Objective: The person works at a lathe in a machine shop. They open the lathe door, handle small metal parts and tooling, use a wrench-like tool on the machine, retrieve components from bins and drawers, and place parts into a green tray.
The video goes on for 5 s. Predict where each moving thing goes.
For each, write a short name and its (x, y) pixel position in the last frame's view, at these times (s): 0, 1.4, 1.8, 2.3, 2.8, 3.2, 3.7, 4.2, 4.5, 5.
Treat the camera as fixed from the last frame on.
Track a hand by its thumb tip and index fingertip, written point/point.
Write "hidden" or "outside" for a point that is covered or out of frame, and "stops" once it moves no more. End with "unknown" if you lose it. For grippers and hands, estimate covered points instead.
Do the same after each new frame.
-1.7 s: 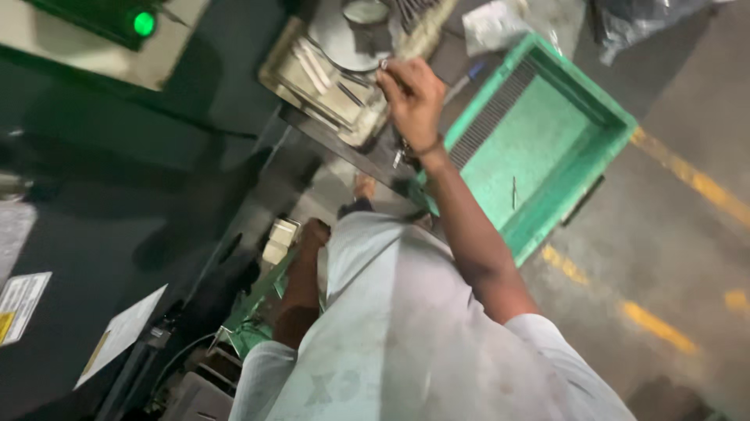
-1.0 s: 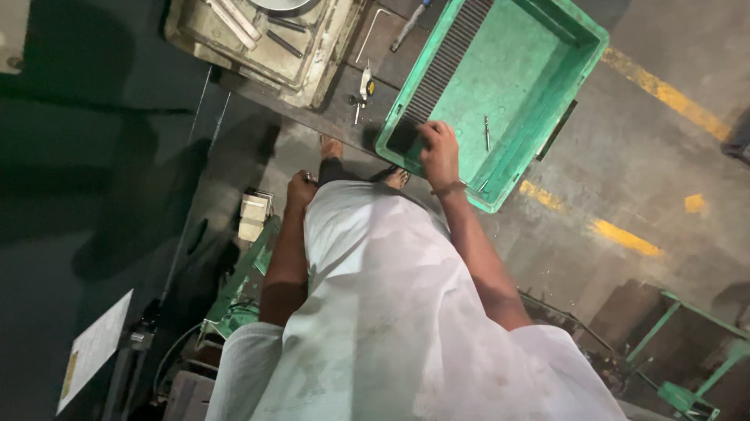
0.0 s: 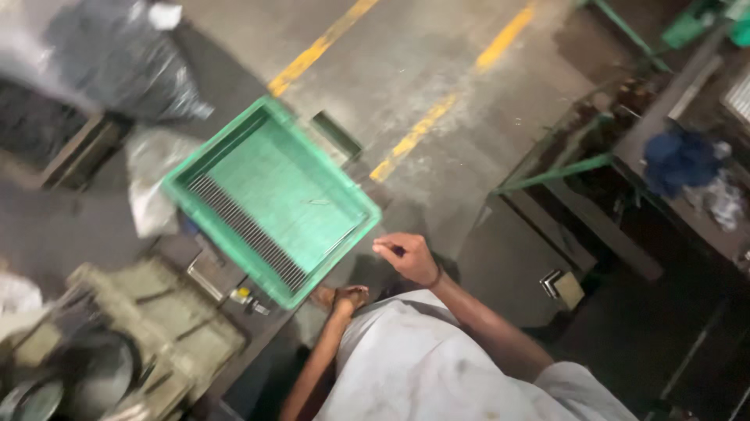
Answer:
short shiny steel pin: hidden (667, 173) (681, 182) (663, 172) (660, 175) (671, 159) (703, 159) (723, 153) (714, 165) (715, 170)
small dark metal gauge block: hidden (698, 206) (687, 206) (674, 207) (662, 208) (700, 187) (739, 161) (744, 153) (727, 158) (737, 163)
left hand: (371, 285)/(375, 282) (665, 181)/(661, 177) (683, 190)/(675, 182) (669, 181)/(658, 175) (663, 180)/(654, 173) (675, 166)/(667, 161) (704, 169)/(700, 160) (724, 163)/(721, 154) (714, 175)/(707, 167) (715, 176)/(716, 168)
right hand: (377, 253)/(377, 246) (683, 204)/(704, 205) (666, 207)/(690, 208) (670, 206)/(678, 206) (657, 209)/(670, 206) (696, 191)/(708, 189) (739, 168)/(749, 157) (746, 161)/outside (729, 165)/(737, 154) (735, 173)/(743, 163)

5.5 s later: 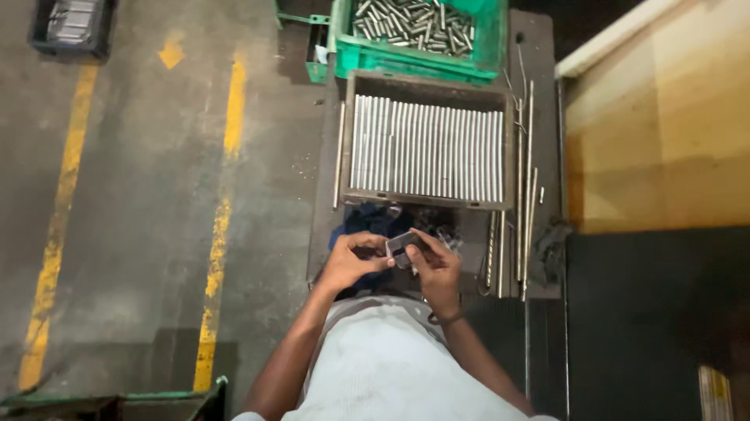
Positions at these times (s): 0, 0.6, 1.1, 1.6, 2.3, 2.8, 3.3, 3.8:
short shiny steel pin: (388, 249) (384, 254) (386, 260) (378, 257) (388, 260) (365, 231) (400, 218) (397, 116)
left hand: (389, 263)/(387, 248) (384, 266)/(381, 253) (386, 274)/(380, 262) (381, 272)/(379, 259) (388, 269)/(385, 261) (370, 240)/(364, 230) (400, 232)/(392, 203) (353, 225)/(344, 209)
right hand: (409, 252)/(412, 232) (404, 253)/(406, 234) (398, 254)/(402, 235) (405, 252)/(408, 235) (404, 257)/(405, 238) (420, 249)/(420, 240) (406, 220)/(402, 209) (387, 108)/(394, 100)

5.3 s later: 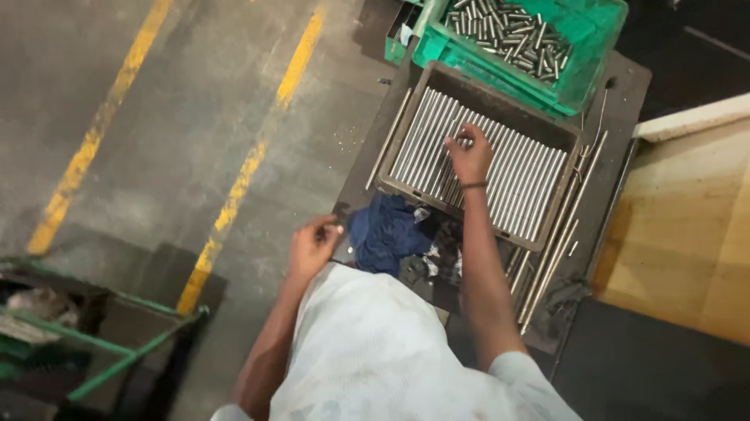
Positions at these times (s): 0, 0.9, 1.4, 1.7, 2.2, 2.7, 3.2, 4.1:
left hand: (340, 230)/(334, 219) (424, 360)/(432, 357) (373, 362)/(375, 355) (362, 371)/(366, 368) (370, 377)/(369, 373) (363, 372)/(368, 366) (369, 319)/(374, 312) (277, 267)/(295, 276)
right hand: (445, 132)/(462, 117) (385, 385)/(399, 390) (377, 378)/(399, 375) (361, 376)/(383, 373) (371, 380)/(399, 377) (366, 376)/(394, 369) (357, 349)/(362, 344) (355, 321)/(354, 308)

